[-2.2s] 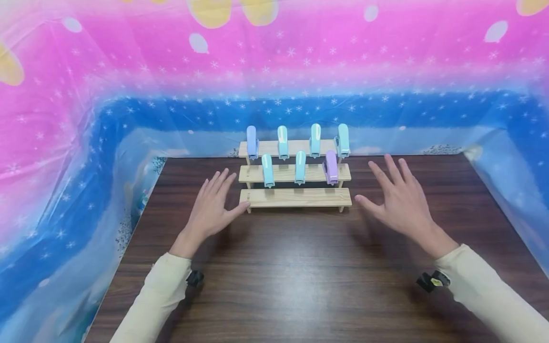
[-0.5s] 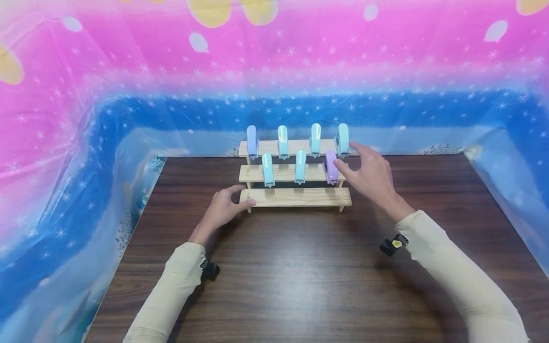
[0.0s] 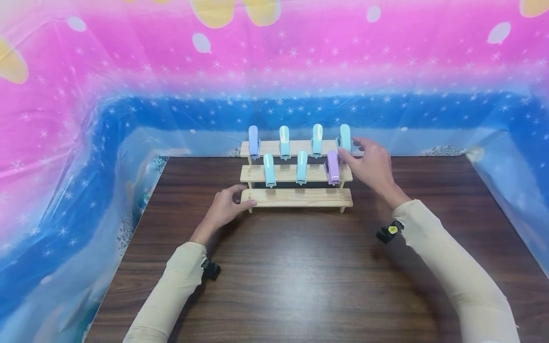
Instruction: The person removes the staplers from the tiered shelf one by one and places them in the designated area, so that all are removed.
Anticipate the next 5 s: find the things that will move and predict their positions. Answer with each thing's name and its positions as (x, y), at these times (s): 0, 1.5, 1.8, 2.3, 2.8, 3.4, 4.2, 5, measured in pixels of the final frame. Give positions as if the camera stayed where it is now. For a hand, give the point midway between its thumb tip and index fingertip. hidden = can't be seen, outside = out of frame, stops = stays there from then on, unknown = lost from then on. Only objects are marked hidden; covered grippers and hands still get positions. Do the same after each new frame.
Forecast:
light blue stapler: (345, 139) (349, 137) (355, 136) (365, 141) (369, 153) (368, 168) (367, 176) (366, 180)
right hand: (337, 145) (340, 140) (346, 140) (354, 144) (360, 154) (361, 168) (361, 176) (360, 177)

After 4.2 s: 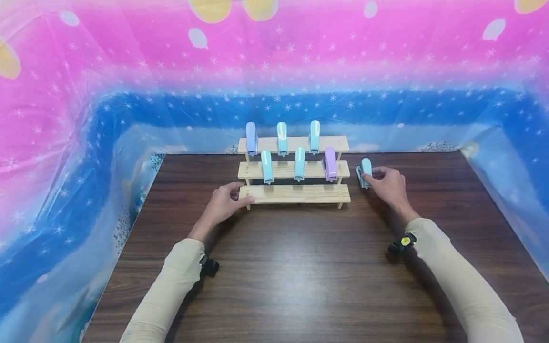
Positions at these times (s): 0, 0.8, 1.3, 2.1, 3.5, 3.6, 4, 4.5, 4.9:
right hand: (358, 173) (357, 174) (360, 165) (347, 142) (308, 137) (307, 137) (305, 139) (305, 139) (308, 134)

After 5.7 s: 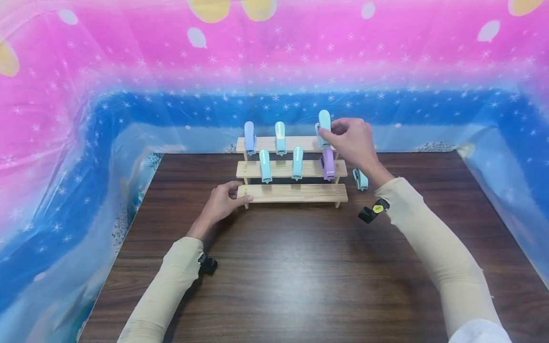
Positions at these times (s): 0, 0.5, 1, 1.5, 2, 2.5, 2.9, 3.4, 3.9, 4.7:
light blue stapler: (323, 128) (337, 130) (353, 133) (370, 137) (378, 147) (380, 159) (382, 166) (380, 172) stops
right hand: (315, 132) (329, 134) (343, 136) (360, 140) (369, 149) (372, 159) (374, 165) (372, 171) stops

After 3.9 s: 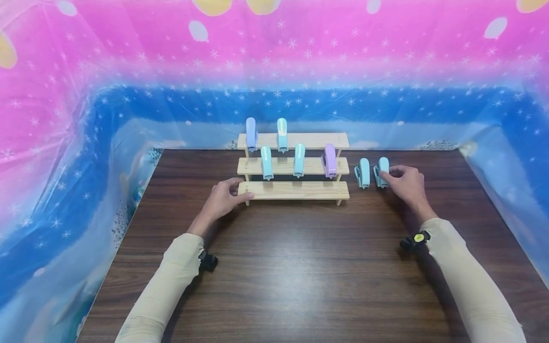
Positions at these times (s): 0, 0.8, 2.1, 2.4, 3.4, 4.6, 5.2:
light blue stapler: (282, 134) (282, 134) (282, 134) (282, 134) (282, 134) (282, 134) (290, 125)
right hand: (373, 171) (376, 171) (347, 129) (330, 125) (285, 131) (274, 140) (283, 131)

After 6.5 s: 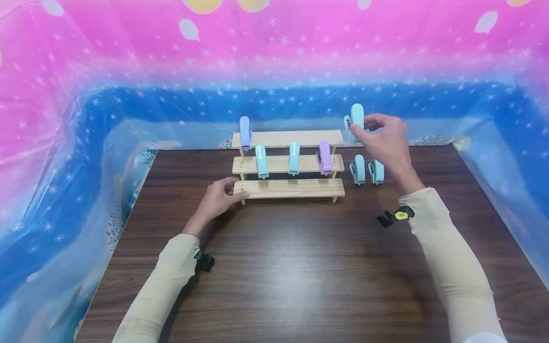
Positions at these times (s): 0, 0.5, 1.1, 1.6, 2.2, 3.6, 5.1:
light blue stapler: (355, 123) (376, 130) (394, 144) (397, 156) (393, 167) stops
right hand: (346, 126) (366, 133) (384, 144) (388, 155) (385, 165) (389, 157) (317, 134)

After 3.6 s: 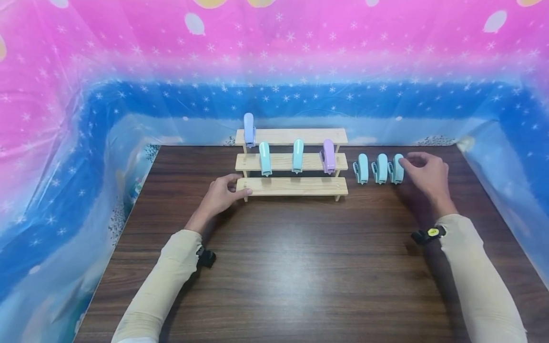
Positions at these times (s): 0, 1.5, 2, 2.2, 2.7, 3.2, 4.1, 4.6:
right hand: (393, 157) (322, 132) (295, 125) (286, 122) (268, 120) (253, 123) (243, 137) (243, 138)

